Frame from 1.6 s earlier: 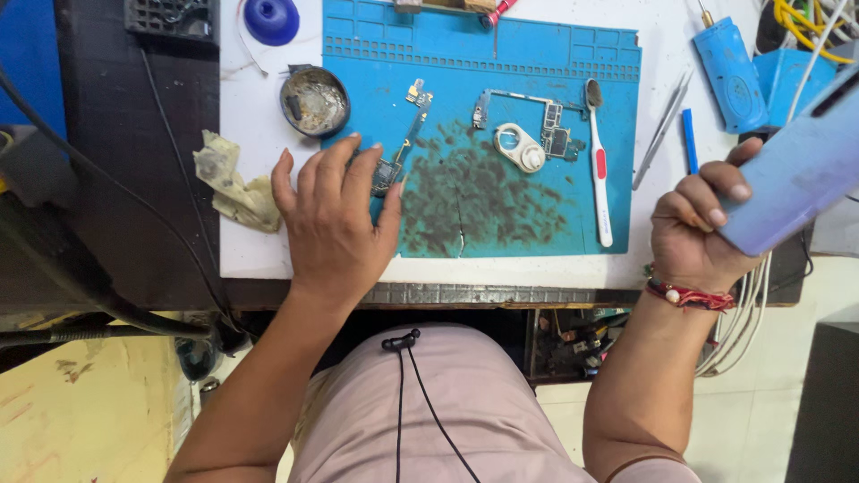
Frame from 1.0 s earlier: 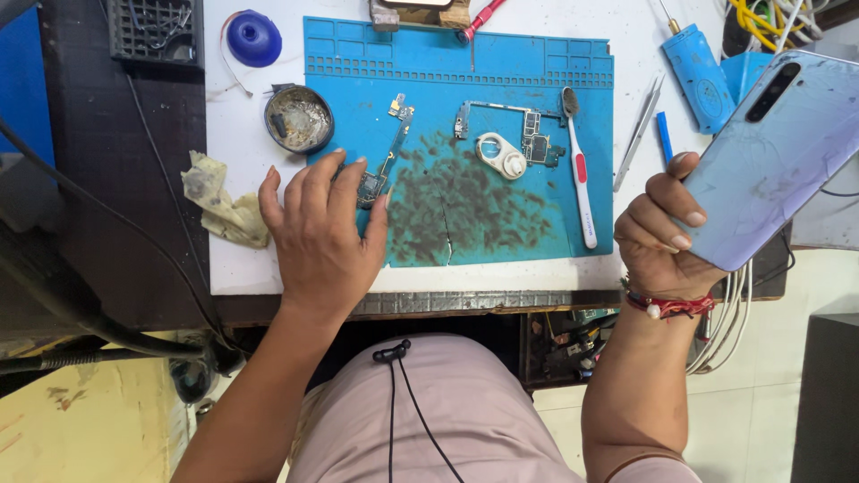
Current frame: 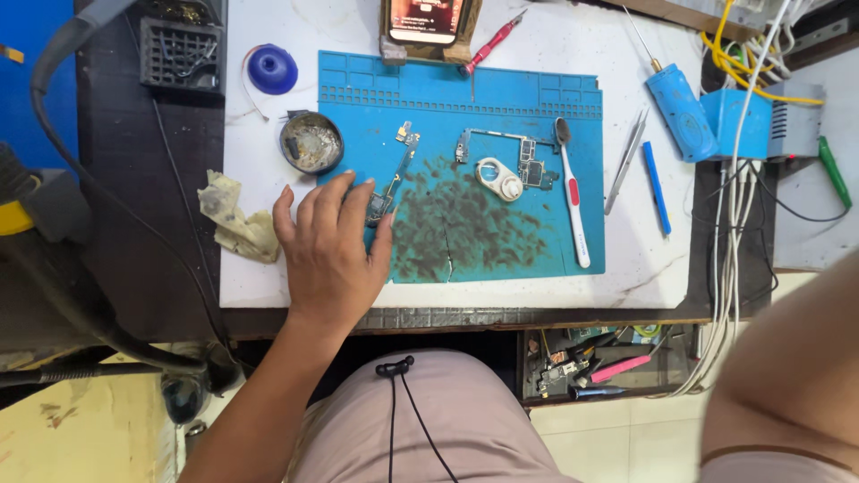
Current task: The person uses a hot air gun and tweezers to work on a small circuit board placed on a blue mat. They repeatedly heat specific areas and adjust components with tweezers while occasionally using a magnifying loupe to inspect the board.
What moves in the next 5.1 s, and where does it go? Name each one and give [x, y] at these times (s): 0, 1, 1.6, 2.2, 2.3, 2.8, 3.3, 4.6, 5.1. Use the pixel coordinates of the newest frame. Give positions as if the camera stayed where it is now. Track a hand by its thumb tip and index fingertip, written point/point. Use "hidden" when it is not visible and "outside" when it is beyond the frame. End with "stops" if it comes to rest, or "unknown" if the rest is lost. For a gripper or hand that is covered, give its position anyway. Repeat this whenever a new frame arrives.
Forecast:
metal tweezers: [625, 161] [625, 161] [660, 149] [495, 210] [499, 209] [490, 212] [489, 212] [557, 188] [560, 188]
left hand: [390, 219]/[368, 184] [391, 220]/[369, 185] [394, 222]/[373, 186] [388, 219]/[368, 182] [388, 219]/[367, 181] [389, 220]/[368, 181] [390, 220]/[368, 182] [400, 229]/[383, 185] [407, 236]/[401, 204]
right hand: outside/[847, 83] [680, 86]/[708, 69] [658, 159]/[656, 141] [480, 223]/[485, 200] [480, 221]/[484, 198] [472, 222]/[477, 201] [472, 221]/[476, 200] [583, 200]/[573, 205] [590, 201]/[579, 202]

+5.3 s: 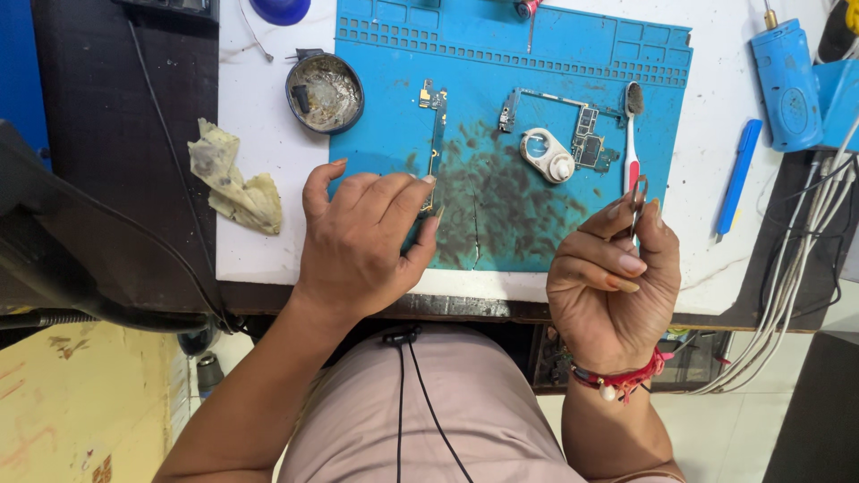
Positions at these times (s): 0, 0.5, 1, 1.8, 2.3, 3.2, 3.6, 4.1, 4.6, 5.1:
metal tweezers: [638, 211] [638, 212] [640, 211] [608, 218] [577, 237] [529, 219] [525, 224] [523, 222] stops
L-shaped blue circuit board with gold contact: [434, 161] [433, 162] [445, 186] [445, 211] [454, 213] [452, 217] [453, 213] stops
left hand: [430, 221]/[427, 183] [432, 220]/[428, 180] [436, 235]/[442, 211] [429, 247]/[436, 221] [442, 234]/[443, 209] [440, 236]/[439, 214] stops
right hand: [658, 214]/[647, 215] [661, 215]/[647, 217] [662, 217]/[647, 221] [620, 219]/[610, 207] [557, 230]/[569, 217] [505, 206]/[514, 192] [497, 207]/[508, 194] [493, 206]/[505, 192] stops

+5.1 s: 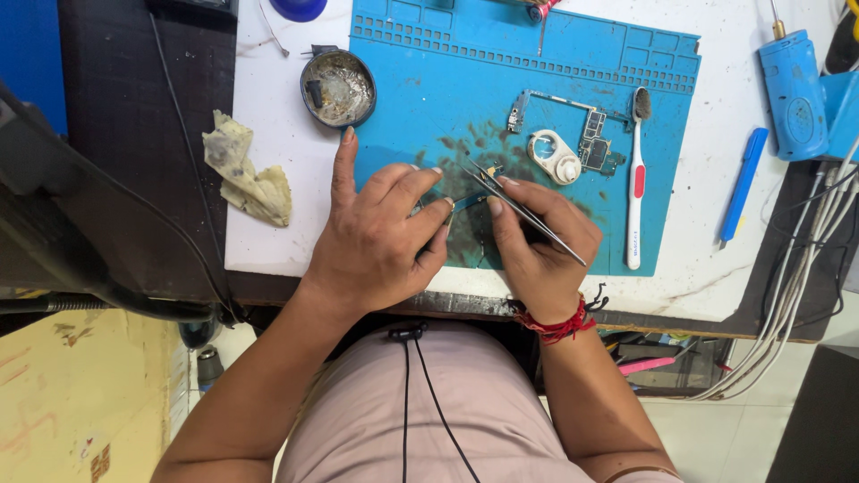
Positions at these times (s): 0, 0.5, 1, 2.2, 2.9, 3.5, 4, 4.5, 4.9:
metal tweezers: [526, 215] [526, 211] [532, 214] [546, 189] [545, 191] [551, 244] [549, 237] stops
L-shaped blue circuit board with gold contact: [458, 203] [457, 202] [454, 204] [431, 203] [422, 193] [417, 179] stops
left hand: [443, 229]/[444, 206] [440, 229]/[443, 205] [433, 229]/[440, 205] [419, 224]/[425, 207] [421, 222]/[424, 204] [448, 245]/[447, 226] stops
right hand: [499, 198]/[510, 182] [500, 198]/[510, 181] [504, 200]/[517, 184] [516, 189]/[523, 169] [516, 192]/[524, 172] [529, 244]/[537, 227] [520, 233]/[527, 214] stops

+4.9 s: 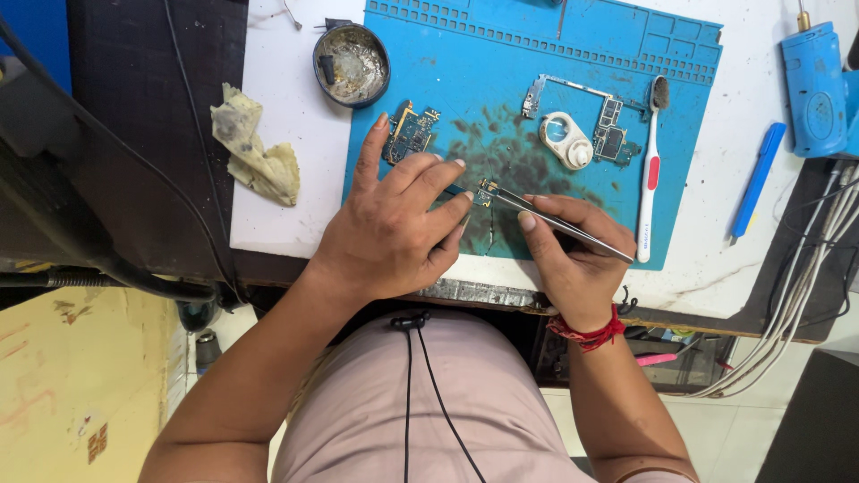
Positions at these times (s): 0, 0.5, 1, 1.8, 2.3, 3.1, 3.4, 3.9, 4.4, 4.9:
metal tweezers: [560, 224] [559, 226] [560, 228] [553, 233] [552, 235] [564, 225] [633, 201] [661, 202] stops
right hand: [528, 216]/[540, 200] [528, 217]/[539, 201] [528, 219]/[540, 204] [523, 219]/[534, 207] [521, 220]/[532, 210] [537, 214]/[550, 201] [636, 200]/[628, 196] [679, 210]/[667, 216] stops

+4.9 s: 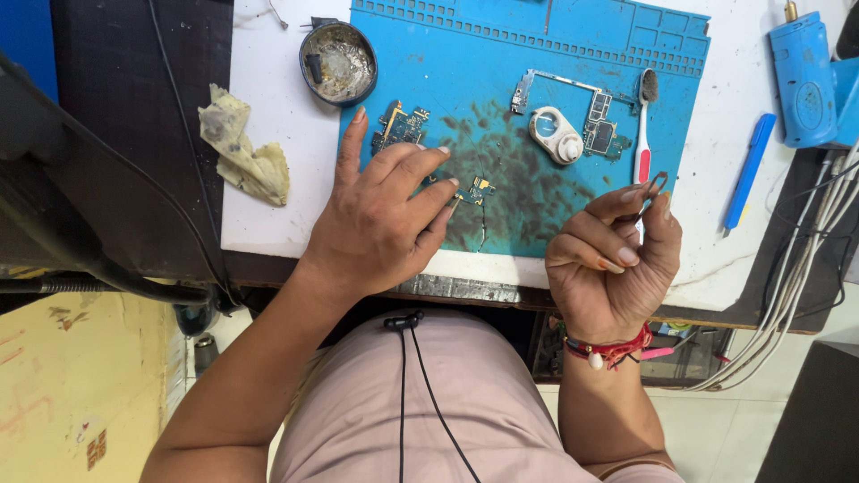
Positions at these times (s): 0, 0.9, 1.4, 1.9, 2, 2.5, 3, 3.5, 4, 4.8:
metal tweezers: [651, 195] [559, 222] [556, 224] [558, 222] [557, 221] [568, 209] [597, 245] [474, 266] [393, 324] [475, 179]
L-shaped blue circuit board with gold contact: [415, 152] [414, 152] [415, 152] [413, 152] [413, 152] [487, 184] stops
black and yellow hot air gun: hidden hidden hidden hidden hidden hidden outside [465, 273] [348, 305] [234, 311]
left hand: [448, 211]/[449, 188] [445, 214]/[450, 199] [444, 213]/[450, 198] [444, 214]/[450, 199] [445, 212]/[449, 198] [161, 235]/[131, 229] [63, 195]/[14, 187] [411, 385]/[386, 354] [259, 430]/[241, 325] [245, 268]/[235, 272]
right hand: [669, 204]/[655, 211] [534, 223]/[542, 210] [528, 226]/[538, 212] [528, 224]/[538, 209] [528, 223]/[537, 208] [546, 211]/[559, 190] [569, 243]/[568, 233] [427, 288]/[437, 288] [371, 361]/[381, 367] [454, 186]/[456, 176]

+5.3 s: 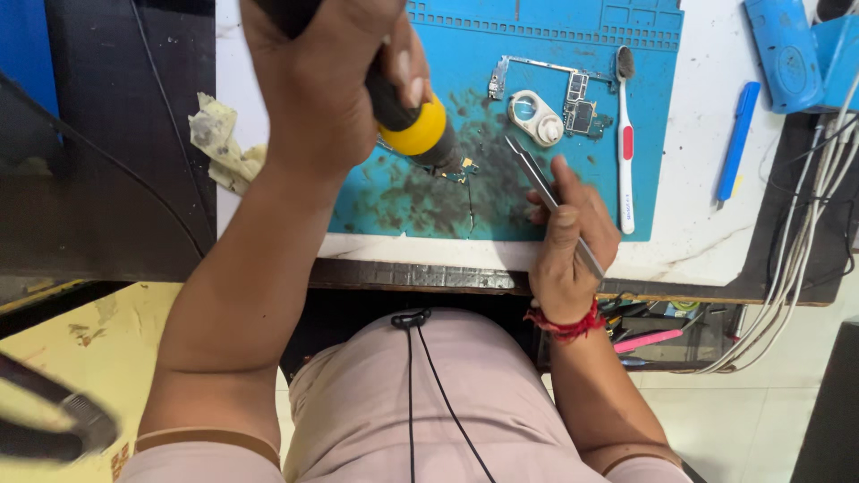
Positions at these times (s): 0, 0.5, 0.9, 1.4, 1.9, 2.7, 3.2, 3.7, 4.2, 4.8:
metal tweezers: [554, 207] [532, 221] [528, 222] stops
black and yellow hot air gun: [369, 74] [323, 75] [326, 72] [328, 73] [329, 73] [330, 75] [328, 73] [319, 72] stops
left hand: outside/[389, 31] outside/[352, 52] [360, 6]/[367, 47] [361, 10]/[366, 55] [363, 13]/[368, 58] [361, 15]/[366, 58] [362, 13]/[367, 56] [350, 12]/[354, 56] [343, 9]/[348, 59] [342, 10]/[350, 59]
right hand: [560, 203]/[553, 162] [516, 207]/[521, 196] [511, 211]/[518, 203] stops

